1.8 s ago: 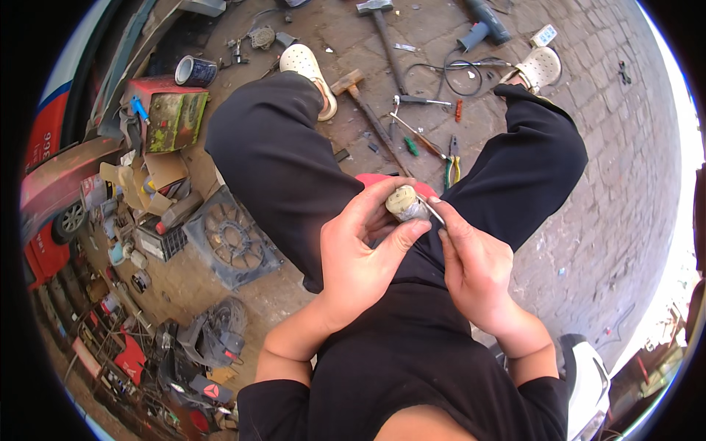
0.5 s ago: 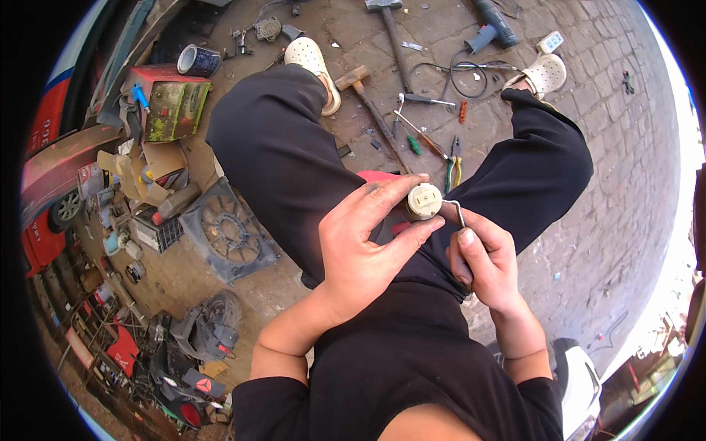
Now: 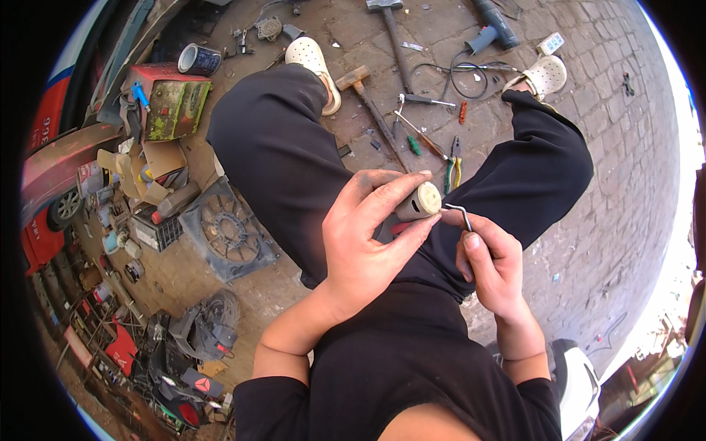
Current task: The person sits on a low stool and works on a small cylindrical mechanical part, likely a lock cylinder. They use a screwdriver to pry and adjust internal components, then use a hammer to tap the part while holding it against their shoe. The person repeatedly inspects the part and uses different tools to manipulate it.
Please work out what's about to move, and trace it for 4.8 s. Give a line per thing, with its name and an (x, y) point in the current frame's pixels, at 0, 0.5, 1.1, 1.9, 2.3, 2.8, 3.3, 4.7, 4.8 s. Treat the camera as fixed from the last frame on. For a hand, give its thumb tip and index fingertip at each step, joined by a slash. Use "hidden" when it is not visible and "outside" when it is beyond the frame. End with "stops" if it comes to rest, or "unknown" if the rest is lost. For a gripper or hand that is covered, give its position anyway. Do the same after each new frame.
small metal cylinder with cream plastic cap: (420, 202) (430, 207) (421, 208) (408, 209) (399, 210) (405, 213) (407, 207) (404, 220) (402, 220)
bent-tip metal pick tool: (467, 222) (468, 228) (456, 225) (441, 225) (432, 222) (438, 228) (450, 224) (428, 224) (427, 224)
left hand: (424, 218)/(421, 175) (431, 231)/(429, 184) (415, 224)/(420, 185) (397, 223)/(407, 187) (391, 225)/(399, 191) (398, 227)/(405, 193) (406, 213)/(417, 188) (396, 185)/(399, 226) (397, 186)/(399, 228)
right hand: (467, 235)/(445, 210) (464, 243)/(450, 217) (458, 243)/(453, 216) (440, 240)/(426, 226) (436, 239)/(429, 221) (438, 237)/(415, 235) (458, 237)/(439, 226) (443, 236)/(441, 214) (444, 236)/(441, 214)

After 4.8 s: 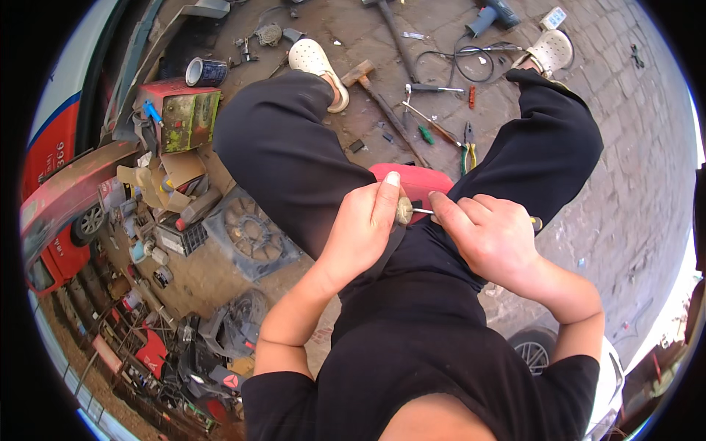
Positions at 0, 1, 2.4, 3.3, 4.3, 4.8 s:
small metal cylinder with cream plastic cap: (403, 209) (404, 141) (378, 34) (364, 16) stops
bent-tip metal pick tool: (427, 212) (433, 177) hidden (440, 143) hidden hidden
large flat screwdriver with brown handle: (437, 127) (437, 127) (420, 123) (351, 50) (356, 58) (393, 52)
rusty brown-headed hammer: (383, 107) (383, 107) (383, 107) (378, 98) (434, 71) (432, 70)
left hand: (397, 176)/(404, 218) (390, 147)/(407, 192) (381, 67)/(373, 55) (363, 61)/(361, 67) (362, 73)/(347, 71) (398, 59)/(407, 62)
right hand: (449, 224)/(443, 201) (440, 182)/(421, 196) (421, 130)/(427, 126) (382, 121)/(393, 110) (428, 88)/(432, 97) (426, 95)/(431, 101)

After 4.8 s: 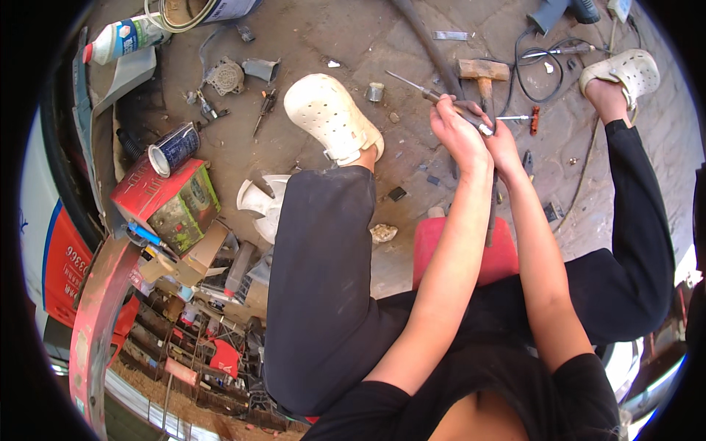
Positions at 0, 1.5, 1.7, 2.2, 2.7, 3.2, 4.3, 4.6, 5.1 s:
small metal cylinder with cream plastic cap: (375, 93) (333, 85) (351, 103) stops
large flat screwdriver with brown handle: (435, 97) (402, 56) (404, 59) (420, 60) (409, 80) (406, 135) (388, 129) (384, 127) (377, 132)
rusty brown-headed hammer: (487, 99) (462, 69) (462, 69) (462, 69) (460, 74) (477, 112) (462, 117) stops
left hand: (440, 97)/(453, 98) (412, 65)/(436, 65) (421, 66)/(443, 69) (434, 67)/(455, 71) (418, 85)/(438, 84) (414, 131)/(425, 131) (401, 127)/(413, 122) (399, 126)/(411, 120) (386, 132)/(398, 124)
right hand: (474, 121)/(479, 124) (344, 100)/(335, 84) (364, 113)/(354, 96) (367, 113)/(354, 99) (457, 96)/(473, 84) (472, 121)/(500, 118) (499, 118)/(476, 124) stops

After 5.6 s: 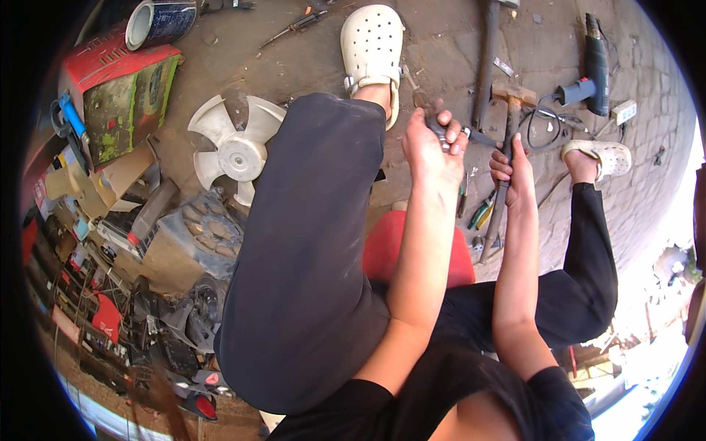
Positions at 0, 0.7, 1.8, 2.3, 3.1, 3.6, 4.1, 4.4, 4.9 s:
large flat screwdriver with brown handle: (421, 101) (449, 95) (444, 82) (448, 77) (454, 80) (457, 77) (471, 83) (472, 82) (466, 78)
rusty brown-headed hammer: (511, 130) (484, 120) (554, 194) (545, 186) (551, 191) (542, 186) (546, 182) (550, 180) (548, 175)
left hand: (419, 107)/(437, 105) (434, 80)/(452, 89) (425, 64)/(448, 79) (433, 64)/(449, 78) (438, 67)/(461, 79) (438, 66)/(460, 79) (455, 71)/(473, 85) (455, 69)/(477, 84) (445, 66)/(469, 79)
right hand: (515, 134)/(498, 144) (488, 141)/(482, 160) (547, 230)/(512, 217) (536, 217)/(509, 212) (551, 230)/(524, 217) (545, 222)/(518, 215) (550, 215)/(521, 212) (553, 215)/(523, 212) (553, 207)/(522, 210)

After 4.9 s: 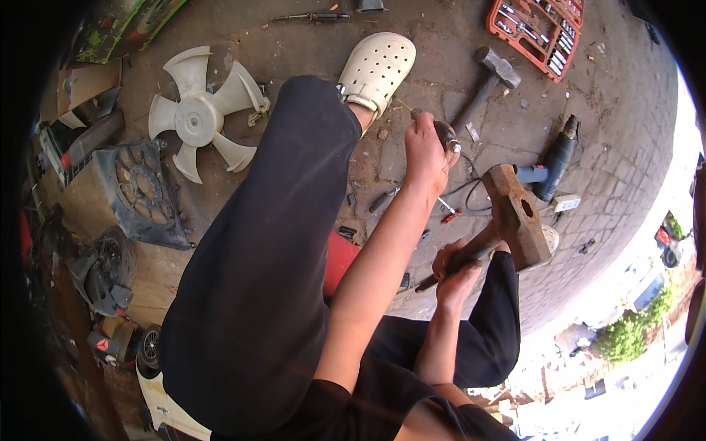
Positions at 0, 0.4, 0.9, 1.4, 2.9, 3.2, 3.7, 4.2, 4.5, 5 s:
large flat screwdriver with brown handle: (442, 131) (441, 128) (441, 112) (426, 110) (436, 109) (452, 121) (445, 120) (447, 118) (444, 112) (421, 126)
rusty brown-headed hammer: (487, 239) (485, 236) (506, 222) (467, 165) (495, 193) (539, 235) (522, 233) (520, 228) (529, 230) (540, 207)
left hand: (429, 113)/(446, 133) (426, 109)/(445, 130) (427, 97)/(442, 114) (417, 99)/(429, 111) (421, 94)/(438, 110) (431, 106)/(453, 122) (427, 107)/(451, 122) (429, 106)/(449, 121) (428, 102)/(446, 116) (410, 117)/(422, 130)
right hand: (481, 266)/(448, 262) (479, 266)/(445, 258) (503, 255)/(462, 244) (480, 205)/(453, 230) (499, 230)/(466, 246) (525, 279)/(482, 260) (513, 272)/(471, 257) (509, 268)/(474, 253) (524, 272)/(476, 255) (542, 247)/(488, 249)

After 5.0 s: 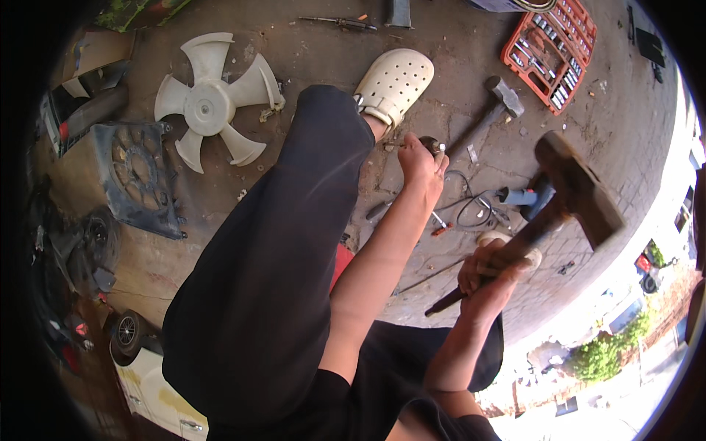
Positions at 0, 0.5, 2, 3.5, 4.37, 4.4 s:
large flat screwdriver with brown handle: (428, 144) (456, 150) (457, 138) (457, 154) (454, 139) (454, 139)
rusty brown-headed hammer: (534, 230) (535, 244) (543, 252) (518, 253) (540, 279) (539, 284)
left hand: (418, 134)/(429, 148) (444, 138)/(458, 152) (440, 125)/(461, 142) (446, 140)/(461, 157) (440, 126)/(457, 144) (440, 126)/(457, 143)
right hand: (533, 265)/(483, 264) (527, 277)/(493, 238) (532, 289)/(486, 266) (510, 285)/(470, 275) (521, 298)/(474, 266) (516, 293)/(471, 264)

